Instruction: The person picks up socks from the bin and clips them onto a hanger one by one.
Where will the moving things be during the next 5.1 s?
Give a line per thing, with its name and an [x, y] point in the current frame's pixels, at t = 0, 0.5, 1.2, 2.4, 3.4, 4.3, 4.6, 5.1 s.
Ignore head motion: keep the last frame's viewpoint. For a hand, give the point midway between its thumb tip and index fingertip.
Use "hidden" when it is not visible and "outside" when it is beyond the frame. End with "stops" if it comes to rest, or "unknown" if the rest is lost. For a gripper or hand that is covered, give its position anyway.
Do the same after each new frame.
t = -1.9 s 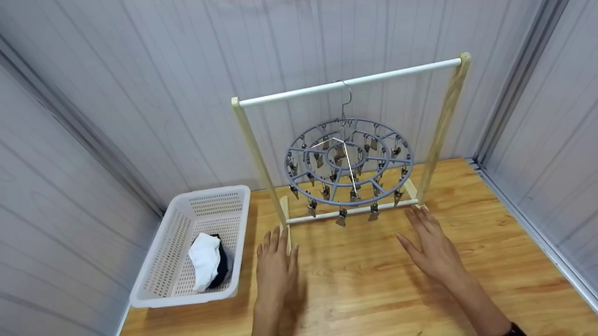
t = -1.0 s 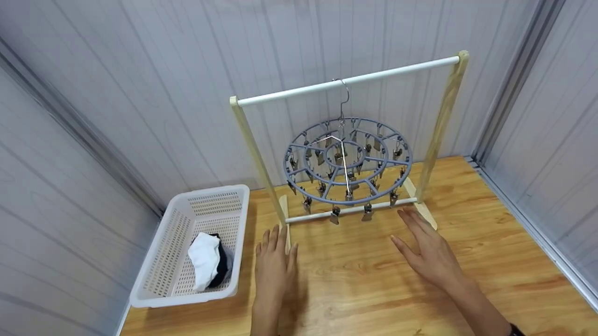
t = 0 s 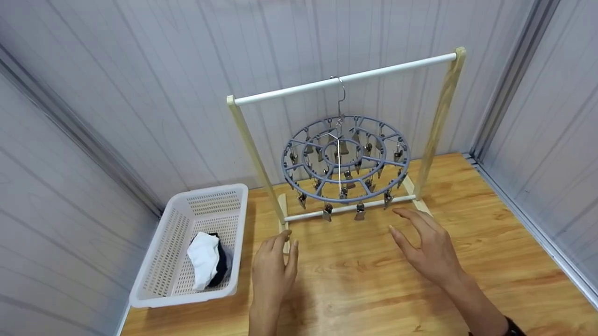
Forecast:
left hand: [290, 235] [297, 238] [297, 239] [286, 237] [202, 239] [189, 249] stops
right hand: [389, 217] [389, 209] [385, 197] [373, 205] [373, 209] [374, 210] stops

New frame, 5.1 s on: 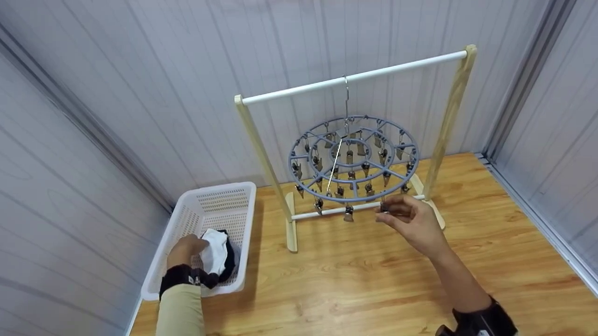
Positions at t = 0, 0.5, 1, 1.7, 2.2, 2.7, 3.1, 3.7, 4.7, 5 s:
white ankle sock: [215, 253] [215, 253] [216, 249] [217, 248] [217, 251] [217, 255] [219, 256] [218, 248] [267, 239] [294, 245]
left hand: [198, 243] [202, 242] [207, 235] [204, 232] [205, 238] [206, 241] [210, 242] [213, 224] [247, 218] [278, 226]

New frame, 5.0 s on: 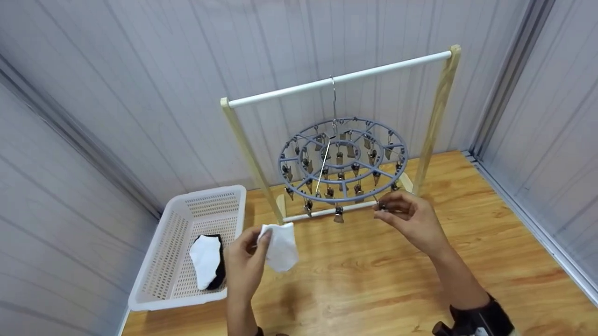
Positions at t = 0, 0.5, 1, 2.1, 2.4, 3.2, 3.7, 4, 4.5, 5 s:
white ankle sock: [280, 247] [312, 250] [329, 248] [336, 247] [340, 250] [348, 253] stops
left hand: [267, 228] [303, 228] [322, 231] [327, 229] [331, 230] [340, 234] stops
right hand: [375, 207] [376, 208] [374, 210] [375, 213] [374, 213] [367, 221] [365, 223] [363, 224] [359, 226] [356, 224]

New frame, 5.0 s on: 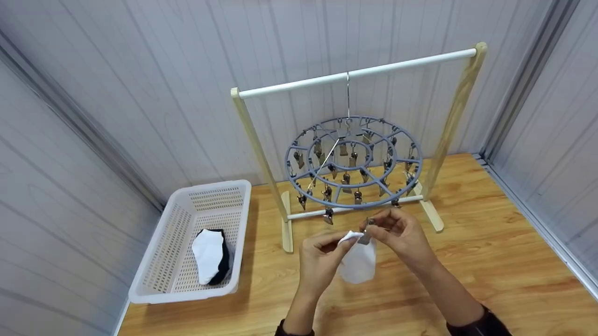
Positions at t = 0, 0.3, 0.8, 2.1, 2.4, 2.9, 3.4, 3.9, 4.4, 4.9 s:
white ankle sock: [358, 259] [357, 258] [345, 255] [335, 255] [335, 256] [335, 257] [336, 245] [334, 232] [343, 237] [343, 237]
left hand: [352, 235] [349, 234] [338, 231] [328, 230] [330, 231] [329, 231] [325, 232] [318, 232] [299, 231] unknown
right hand: [367, 225] [366, 222] [376, 215] [375, 206] [372, 209] stops

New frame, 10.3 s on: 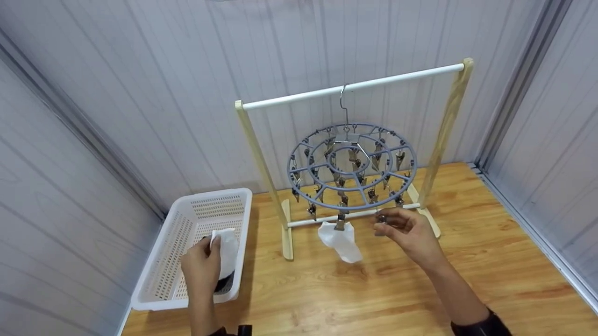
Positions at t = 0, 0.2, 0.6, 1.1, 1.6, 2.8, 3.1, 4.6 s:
white ankle sock: [226, 251] [236, 245] [264, 240] [304, 248] [336, 248] [348, 253] [347, 254] [357, 257]
left hand: [216, 235] [227, 232] [255, 231] [296, 233] [327, 233] [343, 236] [344, 238] [354, 237]

